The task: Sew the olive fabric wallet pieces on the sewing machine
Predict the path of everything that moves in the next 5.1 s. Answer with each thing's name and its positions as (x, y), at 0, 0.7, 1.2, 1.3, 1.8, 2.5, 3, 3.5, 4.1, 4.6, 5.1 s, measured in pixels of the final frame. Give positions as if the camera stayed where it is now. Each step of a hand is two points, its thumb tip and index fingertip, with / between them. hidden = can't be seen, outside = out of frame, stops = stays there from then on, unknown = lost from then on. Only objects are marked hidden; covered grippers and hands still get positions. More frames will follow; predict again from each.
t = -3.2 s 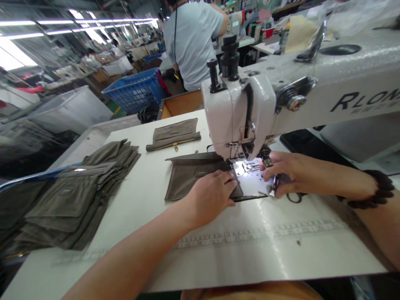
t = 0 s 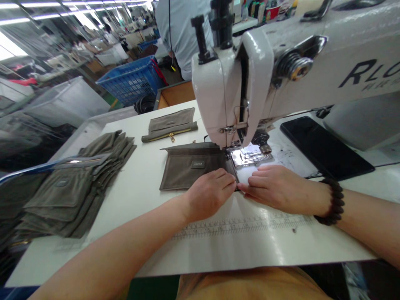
olive fabric wallet piece with gold zipper and label: (196, 167) (194, 162) (194, 153) (194, 152) (194, 148) (193, 148) (202, 207) (213, 213) (214, 210) (215, 217) (214, 216)
left hand: (235, 190)/(235, 188) (229, 184)/(235, 180) (226, 174)/(230, 168) (225, 171)/(230, 166) (224, 163)/(228, 160) (224, 160)/(226, 158) (223, 180)/(225, 171) (229, 181)/(229, 177) (198, 222)/(209, 220) (228, 262)/(236, 258) (236, 271)/(246, 265)
right hand: (245, 195)/(248, 192) (241, 191)/(240, 186) (237, 179)/(235, 174) (236, 178)/(237, 174) (236, 177)/(235, 173) (236, 178)/(236, 174) (237, 177)/(235, 172) (238, 176)/(240, 175) (256, 259)/(248, 243) (270, 294)/(251, 277) (269, 292)/(258, 282)

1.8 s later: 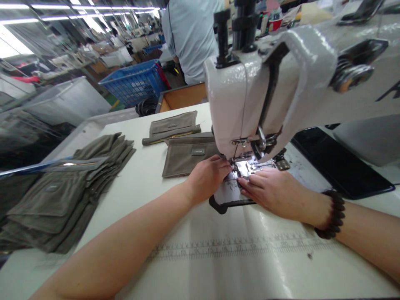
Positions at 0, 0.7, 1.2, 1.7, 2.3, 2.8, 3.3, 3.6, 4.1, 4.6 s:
olive fabric wallet piece with gold zipper and label: (197, 156) (196, 155) (204, 221) (217, 230) (220, 230) (222, 239) (221, 238) (221, 237) (219, 234) (221, 227)
left hand: (229, 173)/(232, 170) (229, 170)/(231, 168) (228, 191)/(229, 182) (235, 194)/(234, 188) (204, 247)/(215, 244) outside/(248, 294) outside outside outside outside/(258, 285)
right hand: (243, 190)/(241, 184) (242, 190)/(242, 185) (244, 190)/(240, 184) (244, 189)/(246, 186) (268, 292)/(258, 271) outside outside outside outside outside

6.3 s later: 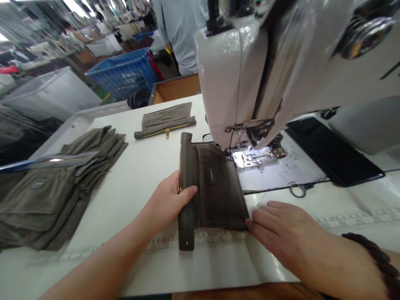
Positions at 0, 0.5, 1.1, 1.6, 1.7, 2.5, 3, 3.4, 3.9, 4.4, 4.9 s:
olive fabric wallet piece with gold zipper and label: (211, 188) (208, 167) (207, 168) (205, 155) (203, 153) (199, 141) (198, 141) (208, 206) (207, 203) (204, 198) (203, 198)
left hand: (198, 187)/(199, 178) (195, 166)/(194, 160) (231, 205)/(236, 194) (225, 186)/(232, 178) (224, 182)/(231, 174) (221, 162)/(226, 160) (222, 162)/(226, 160) (228, 189)/(229, 184) (229, 188)/(236, 178) (245, 216)/(237, 192) (237, 222)/(243, 200)
right hand: (263, 232)/(251, 239) (253, 210)/(243, 207) (255, 204)/(242, 206) (248, 191)/(236, 183) (242, 189)/(234, 177) (239, 189)/(236, 180) (239, 191)/(236, 179) (247, 185)/(237, 174) (252, 190)/(240, 185) (257, 196)/(252, 195) (261, 205)/(250, 201)

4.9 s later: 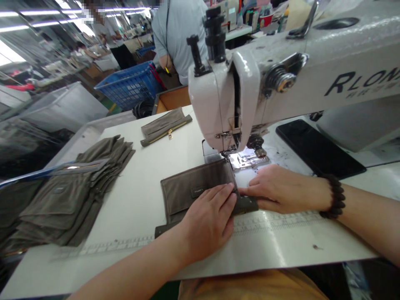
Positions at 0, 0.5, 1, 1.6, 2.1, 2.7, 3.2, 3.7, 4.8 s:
olive fabric wallet piece with gold zipper and label: (202, 197) (203, 195) (203, 194) (203, 194) (201, 186) (198, 172) (198, 168) (198, 165) (198, 164)
left hand: (232, 215)/(238, 197) (232, 214)/(239, 197) (234, 216)/(237, 199) (236, 217)/(239, 198) (231, 205)/(236, 189) (226, 186)/(230, 176) (226, 182)/(230, 172) stops
right hand: (254, 201)/(246, 198) (253, 200)/(246, 199) (254, 203)/(243, 197) (258, 206)/(247, 202) (249, 199)/(251, 201) (246, 183)/(242, 183) (245, 178)/(243, 180) (242, 173)/(244, 175) (241, 175)/(236, 173)

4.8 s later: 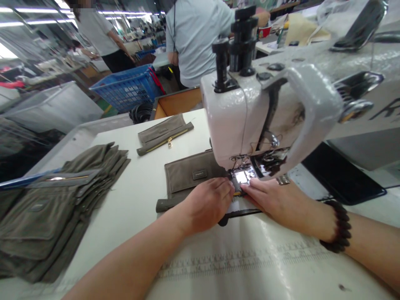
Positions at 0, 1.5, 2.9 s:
right hand: (250, 193)/(243, 190) (258, 193)/(248, 197) (252, 185)/(246, 187)

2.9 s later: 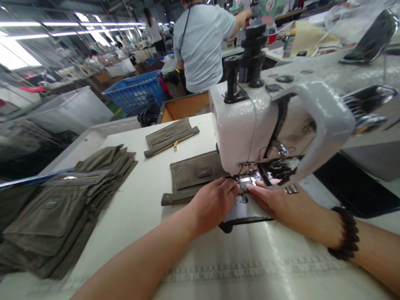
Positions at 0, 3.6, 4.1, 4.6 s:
olive fabric wallet piece with gold zipper and label: (205, 178) outside hidden hidden
right hand: (258, 192)/(252, 194) outside/(182, 298) unknown

